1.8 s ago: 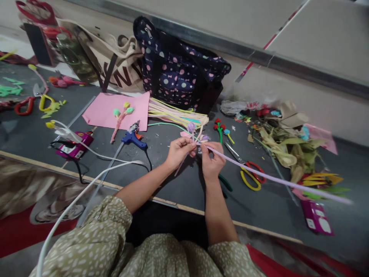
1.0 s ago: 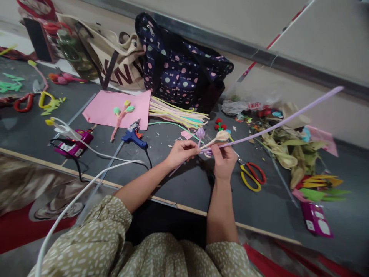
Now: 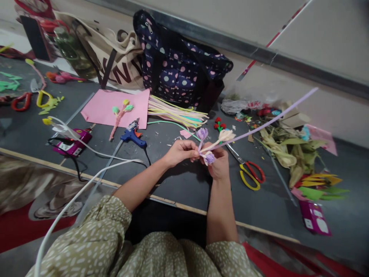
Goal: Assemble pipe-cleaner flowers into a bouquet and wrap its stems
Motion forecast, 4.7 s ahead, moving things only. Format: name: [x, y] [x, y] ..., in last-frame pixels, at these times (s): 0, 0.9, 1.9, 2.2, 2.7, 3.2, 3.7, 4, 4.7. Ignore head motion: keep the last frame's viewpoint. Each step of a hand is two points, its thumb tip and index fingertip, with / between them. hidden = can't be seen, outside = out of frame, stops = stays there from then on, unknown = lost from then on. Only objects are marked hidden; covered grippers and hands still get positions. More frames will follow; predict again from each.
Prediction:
purple and cream pipe-cleaner flower bouquet: [206, 149] [204, 146] [198, 140] [199, 140] [195, 139] [201, 142] [200, 140] [205, 143] [205, 146]
long lilac pipe cleaner: [262, 127] [257, 162] [268, 181] [269, 200] [278, 164] [270, 151] [264, 148] [242, 147] [232, 131]
left hand: [201, 154]/[197, 154] [199, 149]/[195, 149] [199, 146]/[194, 147] [197, 143]/[194, 145] [195, 141]/[192, 143] [198, 144]/[195, 147] [196, 141]/[192, 144] [198, 145]/[195, 148] [200, 150]/[195, 155]
right hand: [202, 153]/[203, 152] [199, 151]/[202, 151] [199, 145]/[198, 146] [198, 145]/[197, 146] [205, 146]/[205, 145] [218, 143]/[219, 145] [218, 142]/[219, 144] [204, 146]/[208, 146] [199, 151]/[201, 149]

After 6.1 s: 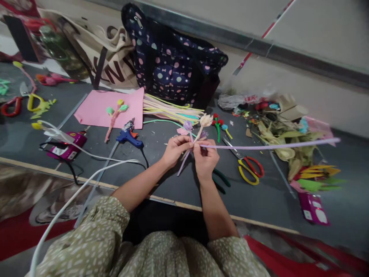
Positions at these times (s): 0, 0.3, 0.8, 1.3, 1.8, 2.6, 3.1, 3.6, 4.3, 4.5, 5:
purple and cream pipe-cleaner flower bouquet: [193, 139] [192, 138] [191, 136] [191, 139] [197, 142] [199, 148] [199, 145] [198, 144] [200, 135] [202, 135] [195, 138]
long lilac pipe cleaner: [266, 147] [250, 188] [254, 175] [266, 156] [256, 139] [219, 138] [226, 142] [239, 133] [240, 140] [245, 141] [253, 153]
left hand: [196, 144]/[193, 145] [194, 143]/[192, 143] [193, 140]/[190, 142] [194, 142]/[190, 144] [196, 144]/[191, 146] [195, 152]/[192, 153] [195, 148]/[191, 150] [194, 147]/[191, 151] [193, 144]/[195, 141] [193, 144]/[195, 141] [191, 143]/[192, 144]
right hand: [197, 143]/[195, 145] [195, 145]/[194, 144] [194, 144]/[193, 143] [201, 144]/[199, 143] [206, 143]/[204, 144] [205, 148]/[202, 150] [198, 152]/[199, 149] [194, 151]/[198, 149] [194, 144]/[196, 143] [194, 144]/[195, 142] [195, 145]/[193, 144]

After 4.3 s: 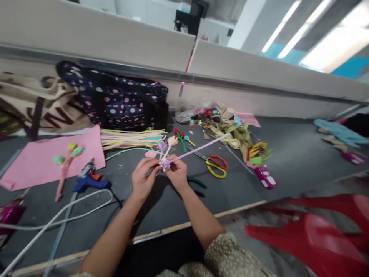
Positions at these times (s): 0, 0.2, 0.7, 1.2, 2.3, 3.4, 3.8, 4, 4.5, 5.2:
purple and cream pipe-cleaner flower bouquet: [164, 155] [166, 155] [162, 159] [160, 158] [161, 160] [159, 162] [167, 166] [169, 167] [170, 169] [169, 165]
long lilac pipe cleaner: [196, 149] [200, 149] [208, 157] [202, 157] [209, 158] [214, 151] [190, 149] [190, 151] [193, 160] [190, 156]
left hand: [161, 166]/[161, 163] [161, 166]/[162, 162] [160, 166]/[162, 166] [162, 165]/[160, 165] [162, 165]/[161, 163] [163, 165]/[161, 165] [166, 172]/[164, 170] [165, 175]/[164, 173] [164, 173]/[163, 171] [163, 169]/[160, 168]
right hand: [162, 166]/[164, 164] [162, 165]/[163, 163] [164, 166]/[162, 165] [163, 164]/[162, 163] [164, 163]/[162, 164] [169, 162]/[168, 163] [171, 166]/[172, 164] [174, 168]/[174, 165] [169, 172]/[169, 168] [164, 168]/[166, 167]

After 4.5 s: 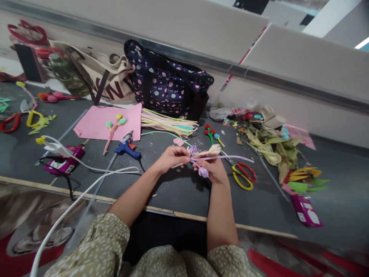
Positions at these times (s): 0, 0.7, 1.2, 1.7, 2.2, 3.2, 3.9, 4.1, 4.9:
purple and cream pipe-cleaner flower bouquet: [198, 158] [197, 155] [200, 152] [192, 148] [189, 149] stops
long lilac pipe cleaner: [225, 157] [222, 152] [243, 166] [240, 167] [241, 171] [234, 192] [233, 199] [229, 198] [245, 182]
left hand: [192, 160]/[189, 158] [192, 156]/[187, 155] [193, 155]/[191, 152] [191, 154]/[190, 154] [192, 153]/[189, 153] [189, 149]/[188, 150] [190, 151]/[188, 152] stops
right hand: [196, 161]/[196, 158] [191, 156]/[193, 156] [193, 154]/[196, 154] [192, 152]/[193, 153] [193, 152]/[191, 154] [190, 154]/[187, 153] [190, 154]/[189, 155] [191, 153]/[190, 154] [192, 155]/[192, 158]

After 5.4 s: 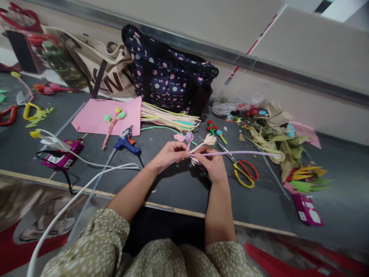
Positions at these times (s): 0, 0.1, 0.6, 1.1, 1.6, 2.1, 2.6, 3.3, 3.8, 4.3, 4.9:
long lilac pipe cleaner: [236, 152] [240, 152] [222, 151] [236, 153] [233, 154] [235, 159] [235, 158] [243, 175] [243, 175] [247, 194] [246, 195]

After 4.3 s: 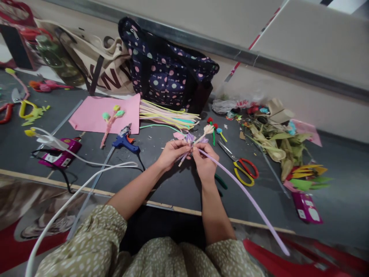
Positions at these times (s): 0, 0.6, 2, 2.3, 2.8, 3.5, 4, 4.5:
purple and cream pipe-cleaner flower bouquet: [193, 144] [192, 144] [194, 148] [198, 159] [194, 152] [198, 147] [195, 144] [194, 144]
long lilac pipe cleaner: [247, 193] [246, 194] [249, 166] [235, 155] [242, 167] [251, 188] [250, 190] [249, 197]
left hand: [191, 148]/[191, 147] [192, 148]/[189, 149] [192, 151]/[190, 150] [192, 160]/[191, 158] [191, 157]/[188, 153] [191, 152]/[192, 150] [193, 151]/[190, 151] [192, 149]/[190, 147]
right hand: [194, 148]/[194, 149] [193, 148]/[192, 150] [194, 151]/[193, 152] [193, 159]/[195, 160] [190, 155]/[191, 155] [193, 151]/[194, 151] stops

